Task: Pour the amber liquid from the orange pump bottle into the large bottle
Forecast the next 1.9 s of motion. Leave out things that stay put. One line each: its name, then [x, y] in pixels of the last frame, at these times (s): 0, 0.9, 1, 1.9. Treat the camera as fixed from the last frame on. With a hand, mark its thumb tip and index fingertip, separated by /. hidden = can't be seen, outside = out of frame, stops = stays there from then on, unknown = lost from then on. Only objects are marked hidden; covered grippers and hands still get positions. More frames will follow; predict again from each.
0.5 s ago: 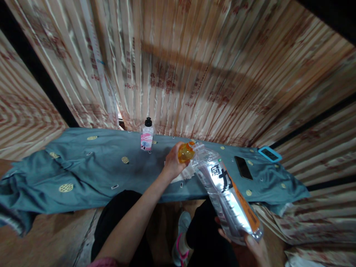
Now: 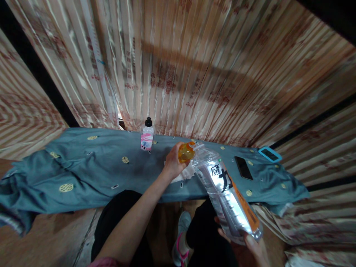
large clear bottle with silver and orange label: [227, 196] [220, 194] [219, 193] [217, 191]
right hand: [246, 228]/[239, 210] [245, 233]/[233, 211] [247, 231]/[232, 210] [247, 225]/[229, 207]

